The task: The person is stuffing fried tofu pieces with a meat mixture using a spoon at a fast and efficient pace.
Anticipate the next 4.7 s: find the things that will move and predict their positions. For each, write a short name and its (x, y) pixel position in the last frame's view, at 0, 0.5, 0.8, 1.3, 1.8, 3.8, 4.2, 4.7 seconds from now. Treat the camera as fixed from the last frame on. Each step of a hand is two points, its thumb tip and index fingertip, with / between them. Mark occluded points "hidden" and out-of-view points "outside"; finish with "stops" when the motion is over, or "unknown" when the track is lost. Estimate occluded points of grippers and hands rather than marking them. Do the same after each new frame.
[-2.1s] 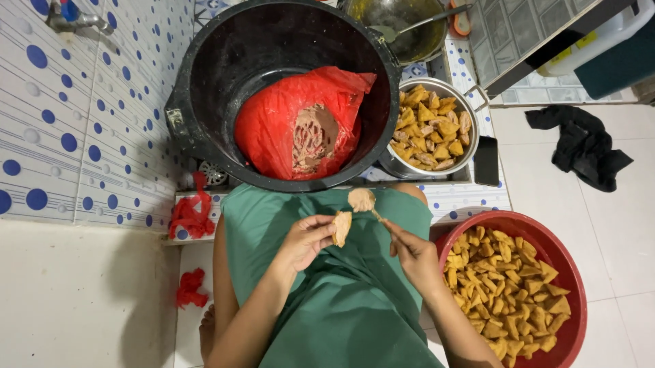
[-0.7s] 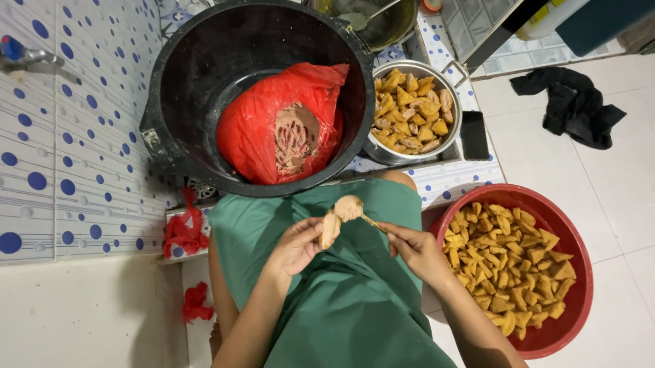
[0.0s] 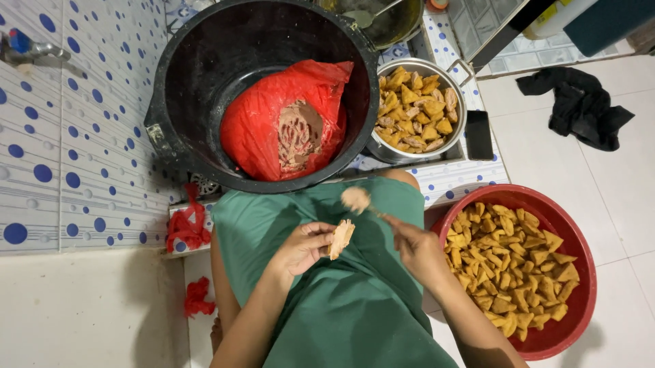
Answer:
gold metal spoon: (369, 209) (350, 212) (347, 203) (421, 106) (423, 102) (567, 258) (470, 180) (353, 185)
fried tofu piece: (341, 238) (346, 243) (349, 236) (410, 129) (414, 120) hidden hidden hidden
fried tofu piece: hidden hidden hidden hidden hidden hidden (424, 196) (336, 212)
left hand: (333, 235)/(336, 228) (341, 237)/(347, 232) (343, 232)/(352, 228) (328, 213)/(336, 204) (327, 207)/(334, 200) (318, 212)/(321, 203) (357, 221)/(354, 207) (340, 226)/(330, 204)
right hand: (396, 235)/(379, 221) (357, 253)/(351, 226) (351, 239)/(349, 218) (413, 134)/(422, 137) (413, 118)/(419, 119) (544, 266)/(549, 272) (421, 198)/(439, 208) (335, 214)/(344, 208)

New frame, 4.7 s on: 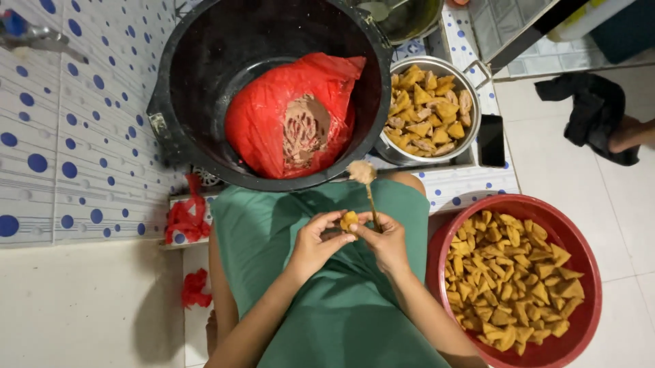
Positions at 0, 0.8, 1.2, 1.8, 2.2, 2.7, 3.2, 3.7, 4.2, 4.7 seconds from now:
gold metal spoon: (368, 193) (358, 201) (353, 198) (343, 187) (323, 126) (320, 106) (327, 122) (320, 125) (335, 169) (344, 205)
fried tofu piece: (349, 221) (340, 219) (338, 221) (327, 218) (317, 203) (310, 197) (311, 199) (313, 199) (309, 190) (325, 200)
left hand: (353, 237)/(344, 212) (338, 225)/(336, 211) (334, 219)/(334, 210) (322, 215)/(323, 214) (312, 207)/(313, 202) (308, 201)/(308, 199) (307, 201)/(309, 199) (311, 202)/(311, 199) (304, 191)/(305, 189) (315, 200)/(317, 204)
right hand: (347, 223)/(358, 217) (345, 226)/(349, 219) (341, 224)/(345, 219) (330, 215)/(335, 211) (343, 138)/(334, 131) (334, 114)/(331, 108) (337, 124)/(341, 126) (334, 125)/(336, 125) (355, 183)/(349, 175) (361, 232)/(353, 214)

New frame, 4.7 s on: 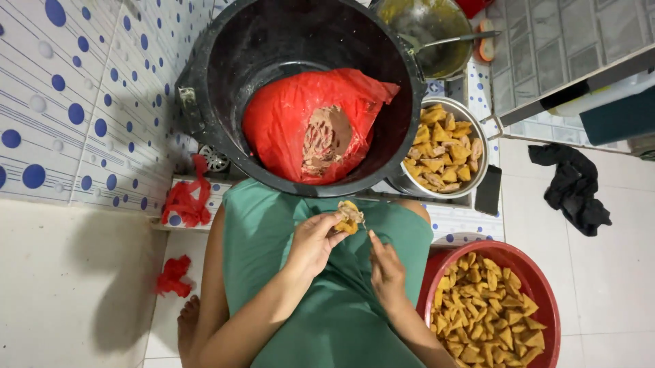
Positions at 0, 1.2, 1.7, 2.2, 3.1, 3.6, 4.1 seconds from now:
gold metal spoon: (363, 225) (404, 243) (376, 253) (383, 264) (383, 238) (372, 246) (372, 260)
fried tofu piece: (348, 217) (340, 213) (354, 230) (345, 225) (355, 235) (359, 232) (354, 233)
left hand: (338, 214)/(339, 218) (328, 212)/(329, 214) (347, 235)/(344, 222) (336, 225)/(337, 216) (348, 236)/(347, 226) (349, 234)/(352, 227) (340, 231)/(347, 228)
right hand: (374, 254)/(373, 236) (413, 277)/(412, 258) (401, 272)/(389, 264) (413, 286)/(400, 276) (395, 271)/(390, 256) (380, 273)/(383, 257) (389, 285)/(386, 271)

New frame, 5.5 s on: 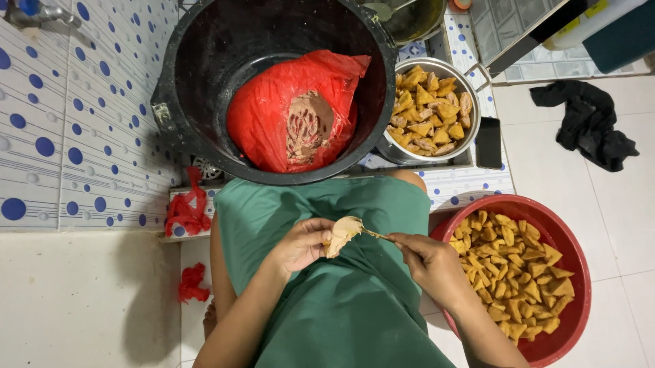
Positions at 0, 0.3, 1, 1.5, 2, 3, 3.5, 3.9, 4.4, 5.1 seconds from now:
gold metal spoon: (370, 233) (372, 219) (382, 216) (374, 212) (396, 168) (421, 69) (526, 193) (506, 262) (488, 247) (452, 205)
fried tofu piece: (339, 238) (338, 233) (347, 245) (363, 246) (376, 203) (411, 92) hidden hidden hidden hidden
left hand: (331, 234)/(338, 228) (330, 227)/(341, 221) (340, 239)/(350, 234) (350, 236)/(358, 242) (346, 217)/(352, 211) (325, 196)/(326, 192) (322, 203)/(321, 197) (319, 203)/(317, 197) (318, 206)/(318, 200) (393, 249)/(391, 220)
right hand: (404, 250)/(387, 236) (402, 246)/(393, 229) (383, 245)/(380, 228) (380, 250)/(375, 231) (395, 200)/(396, 186) (413, 85)/(427, 81) (497, 202)/(508, 214) (485, 276)/(490, 277) (476, 257)/(478, 260) (417, 229)/(435, 233)

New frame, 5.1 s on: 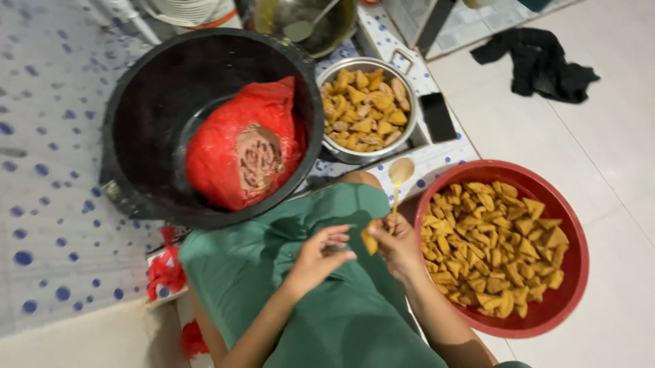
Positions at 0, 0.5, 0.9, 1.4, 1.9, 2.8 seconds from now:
gold metal spoon: (396, 194) (360, 214) (347, 222) (339, 220) (335, 214) (259, 140)
fried tofu piece: (370, 240) (338, 244) (333, 258) (326, 252) (321, 252) (281, 228)
left hand: (351, 255)/(344, 227) (341, 258)/(332, 236) (326, 261)/(331, 241) (322, 249)/(325, 240) (317, 249)/(315, 245) (279, 231)/(280, 229)
right hand: (369, 228)/(389, 227) (335, 255)/(350, 244) (336, 256)/(341, 250) (335, 254)/(337, 249) (329, 249)/(331, 244) (283, 147)/(272, 139)

